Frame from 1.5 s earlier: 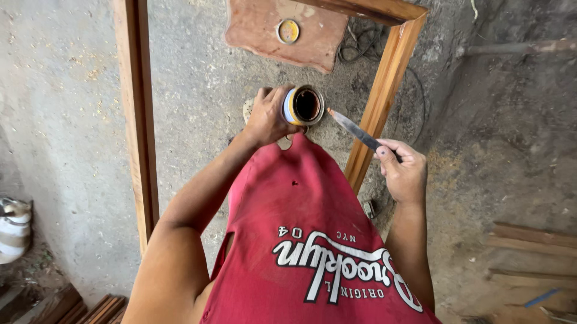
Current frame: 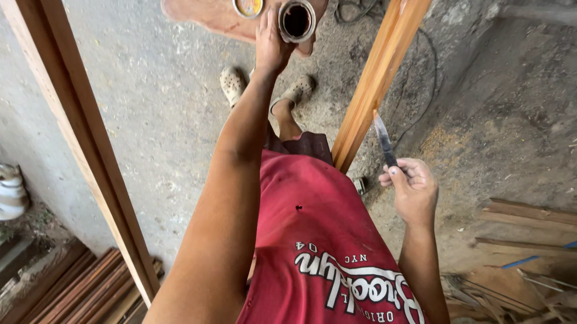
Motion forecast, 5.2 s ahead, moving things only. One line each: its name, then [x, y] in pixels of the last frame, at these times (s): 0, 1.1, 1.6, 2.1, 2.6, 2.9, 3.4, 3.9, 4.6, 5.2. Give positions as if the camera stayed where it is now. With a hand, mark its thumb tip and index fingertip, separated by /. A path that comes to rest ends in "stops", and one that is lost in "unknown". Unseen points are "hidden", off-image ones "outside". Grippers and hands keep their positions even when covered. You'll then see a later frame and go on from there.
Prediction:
open yellow tin of wood filler: [297, 21] [283, 26] stops
dark-handled metal knife: [386, 146] [205, 89] [135, 28] [157, 23] outside outside outside outside outside outside
left hand: [305, 32]/outside [78, 41]/[39, 16] [79, 50]/[54, 25] [78, 53]/[50, 30] [81, 49]/[54, 26] [84, 47]/[56, 24] [85, 47]/[54, 22] [85, 45]/[55, 22] [85, 45]/[54, 22] [92, 45]/[60, 24]
right hand: [394, 167]/[396, 162] [218, 111]/[216, 101] [148, 44]/[145, 36] [165, 35]/[169, 35] outside outside outside outside outside [91, 5]/outside

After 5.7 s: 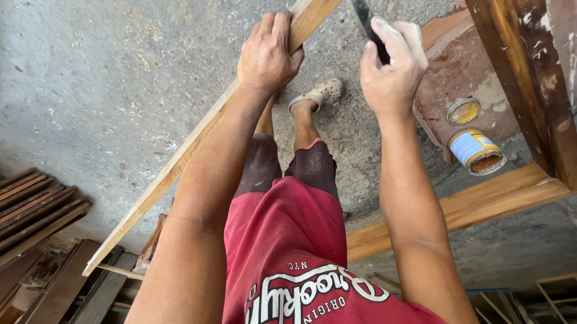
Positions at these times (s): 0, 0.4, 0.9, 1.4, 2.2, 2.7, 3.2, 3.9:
dark-handled metal knife: [365, 17] [354, 22] [347, 20] [389, 21] [456, 23] hidden hidden hidden
left hand: [297, 48]/[286, 17] [297, 49]/[288, 18] [297, 48]/[287, 18] [292, 46]/[284, 17] [275, 38]/[267, 13] [276, 38]/[268, 16] [278, 39]/[270, 18] [282, 40]/[273, 16]
right hand: [371, 44]/[374, 21] [365, 48]/[367, 28] [366, 47]/[363, 28] unknown

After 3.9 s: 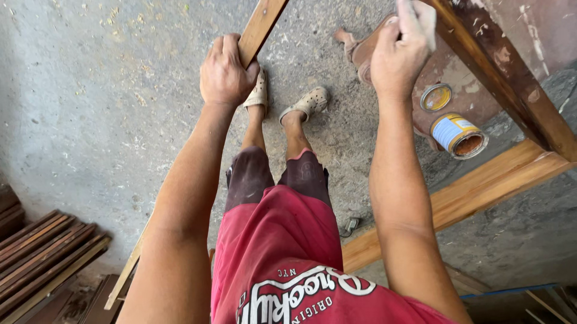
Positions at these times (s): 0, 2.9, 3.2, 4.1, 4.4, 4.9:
dark-handled metal knife: hidden hidden hidden [462, 160] [457, 168] [450, 180]
left hand: [251, 60]/[238, 40] [254, 62]/[240, 41] [235, 67]/[222, 41] [232, 42]/[206, 15] [233, 48]/[202, 6] [242, 47]/[214, 11]
right hand: [393, 23]/outside outside unknown

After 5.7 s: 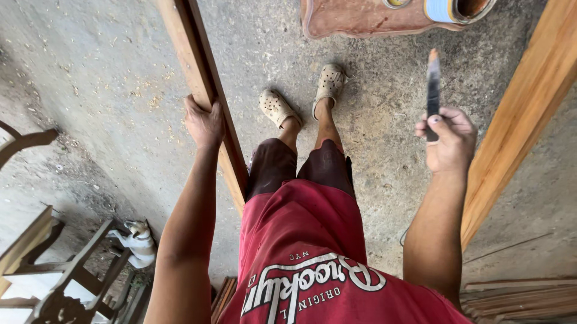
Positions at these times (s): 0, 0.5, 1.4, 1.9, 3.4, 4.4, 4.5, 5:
dark-handled metal knife: [433, 95] [401, 83] outside outside outside outside outside outside
left hand: [217, 100]/[199, 97] [235, 145]/[216, 137] [226, 140]/[212, 146] [228, 140]/[214, 146] [230, 142]/[216, 146] [225, 147]/[211, 148] stops
right hand: [435, 117]/[441, 109] [409, 99]/[411, 90] outside outside outside outside outside outside

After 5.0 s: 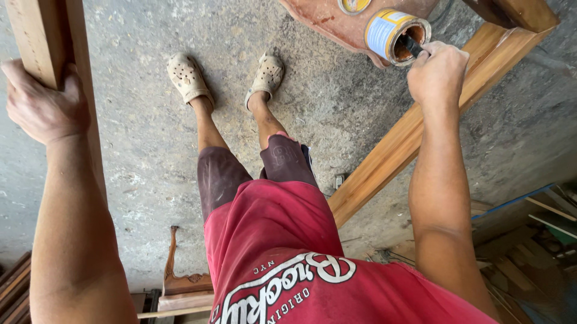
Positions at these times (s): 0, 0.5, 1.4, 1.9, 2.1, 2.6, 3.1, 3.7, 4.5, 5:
dark-handled metal knife: [414, 47] [413, 50] [184, 33] [177, 22] [176, 23] [159, 6] [192, 9] [93, 20] [108, 21] [109, 29]
left hand: [64, 79]/[32, 67] [63, 80]/[28, 69] [107, 62]/[74, 56] [120, 88]/[82, 61] [120, 83]/[91, 69] [118, 78]/[98, 72] [118, 87]/[104, 77] [110, 96]/[75, 90] stops
right hand: [427, 54]/[423, 49] [431, 57]/[427, 50] [212, 60]/[209, 51] [199, 41]/[197, 33] [194, 42]/[193, 33] [178, 23]/[175, 13] [179, 25]/[169, 6] [131, 43]/[108, 22] [134, 36]/[110, 15] [130, 47]/[109, 27]

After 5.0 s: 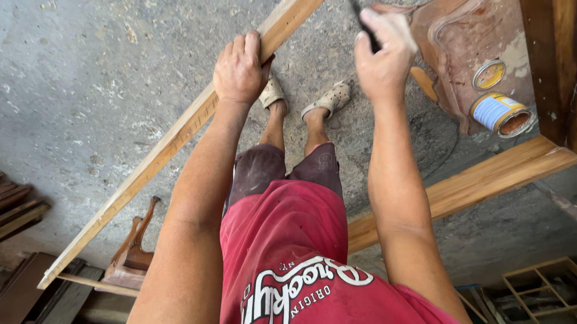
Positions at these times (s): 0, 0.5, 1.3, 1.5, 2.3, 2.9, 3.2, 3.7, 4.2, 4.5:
dark-handled metal knife: [359, 15] [348, 10] [358, 15] [340, 17] [383, 12] [376, 13] [367, 18] [357, 26] [370, 26] hidden
right hand: [360, 35]/[362, 15] [363, 34]/[362, 13] [366, 31]/[364, 9] [360, 33]/[356, 12] [382, 20]/outside [376, 24]/[375, 6] [371, 32]/[367, 7] [360, 50]/[365, 31] [375, 35]/[369, 29] [381, 35]/[380, 23]

